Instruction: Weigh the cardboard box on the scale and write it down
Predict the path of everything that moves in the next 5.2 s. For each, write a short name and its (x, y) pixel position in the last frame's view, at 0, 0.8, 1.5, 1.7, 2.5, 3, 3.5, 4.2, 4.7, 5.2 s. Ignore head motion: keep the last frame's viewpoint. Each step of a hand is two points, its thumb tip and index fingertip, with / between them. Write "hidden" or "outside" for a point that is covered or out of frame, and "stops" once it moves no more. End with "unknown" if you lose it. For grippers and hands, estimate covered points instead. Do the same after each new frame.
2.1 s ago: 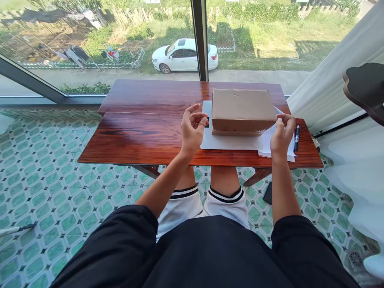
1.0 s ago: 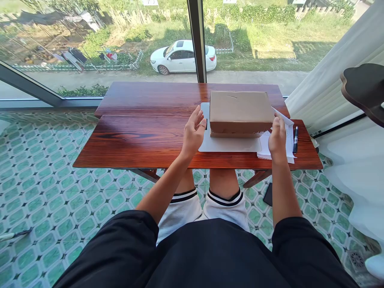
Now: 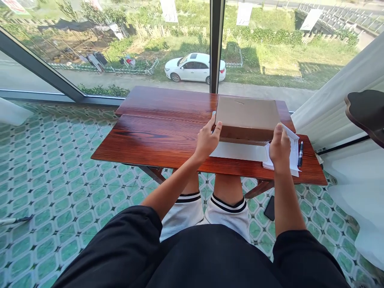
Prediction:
brown cardboard box: (248, 119) (180, 106) (166, 122) (169, 123) (200, 123) stops
black pen: (301, 154) (301, 154) (301, 154) (301, 154) (301, 154) (301, 154) (301, 154) (305, 150) (304, 133) (313, 131)
left hand: (220, 122)/(219, 112) (149, 118)/(150, 105) (140, 131)/(142, 121) (143, 131)/(146, 123) (133, 127)/(126, 112) (245, 158)/(253, 163) (287, 189)/(291, 188) (285, 182)/(300, 178) (279, 178)/(286, 171) (279, 179)/(288, 171)
right hand: (281, 125)/(272, 126) (214, 115)/(216, 111) (192, 126)/(196, 123) (194, 126)/(198, 124) (235, 130)/(229, 117) (301, 144)/(293, 138) (304, 147)/(308, 152) (307, 146)/(302, 144) (304, 124)/(295, 125) (305, 122)/(297, 129)

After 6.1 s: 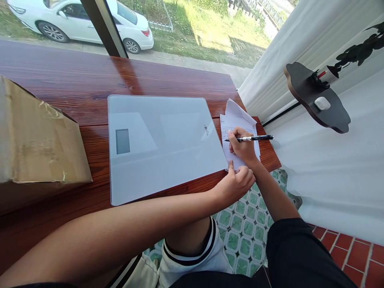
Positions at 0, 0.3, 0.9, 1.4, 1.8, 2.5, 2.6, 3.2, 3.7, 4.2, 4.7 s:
black pen: (250, 138) (247, 139) (248, 138) (248, 138) (248, 137) (256, 139) (263, 141) (260, 135) (258, 145) (255, 146) (253, 146)
left hand: (245, 182)/(247, 174) (246, 182)/(247, 177) (245, 181)/(248, 178) (245, 181)/(249, 178) (246, 181)/(246, 180) (246, 182)/(248, 175) (246, 181)/(248, 173) (245, 182)/(249, 168) (244, 184)/(249, 168) (246, 188)/(253, 177) (188, 211)/(199, 198)
right hand: (229, 131)/(234, 142) (227, 131)/(234, 141) (228, 130)/(234, 141) (228, 131)/(234, 141) (228, 130)/(234, 141) (235, 128)/(238, 139) (252, 125)/(244, 134) (255, 131)/(254, 123) (255, 139)/(251, 133) (249, 135)/(246, 132) (251, 134)/(247, 130)

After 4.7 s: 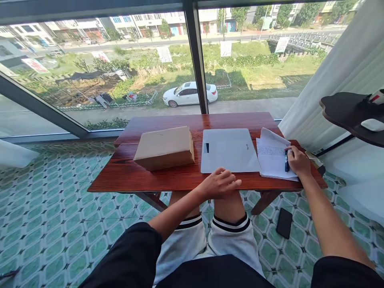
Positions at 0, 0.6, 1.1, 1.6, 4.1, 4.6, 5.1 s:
brown cardboard box: (166, 147) (166, 147) (166, 147) (167, 147) (231, 130) (234, 136) (236, 137)
left hand: (231, 186)/(238, 182) (156, 188)/(161, 183) (130, 169)/(114, 159) (138, 156)/(141, 150) (206, 138)/(202, 129) (211, 141)/(207, 132) (212, 141)/(210, 134)
right hand: (289, 153)/(286, 150) (298, 150)/(293, 149) (206, 146)/(204, 144) (189, 145)/(196, 142) (262, 135)/(255, 140) (264, 139)/(259, 145) (266, 138)/(259, 147)

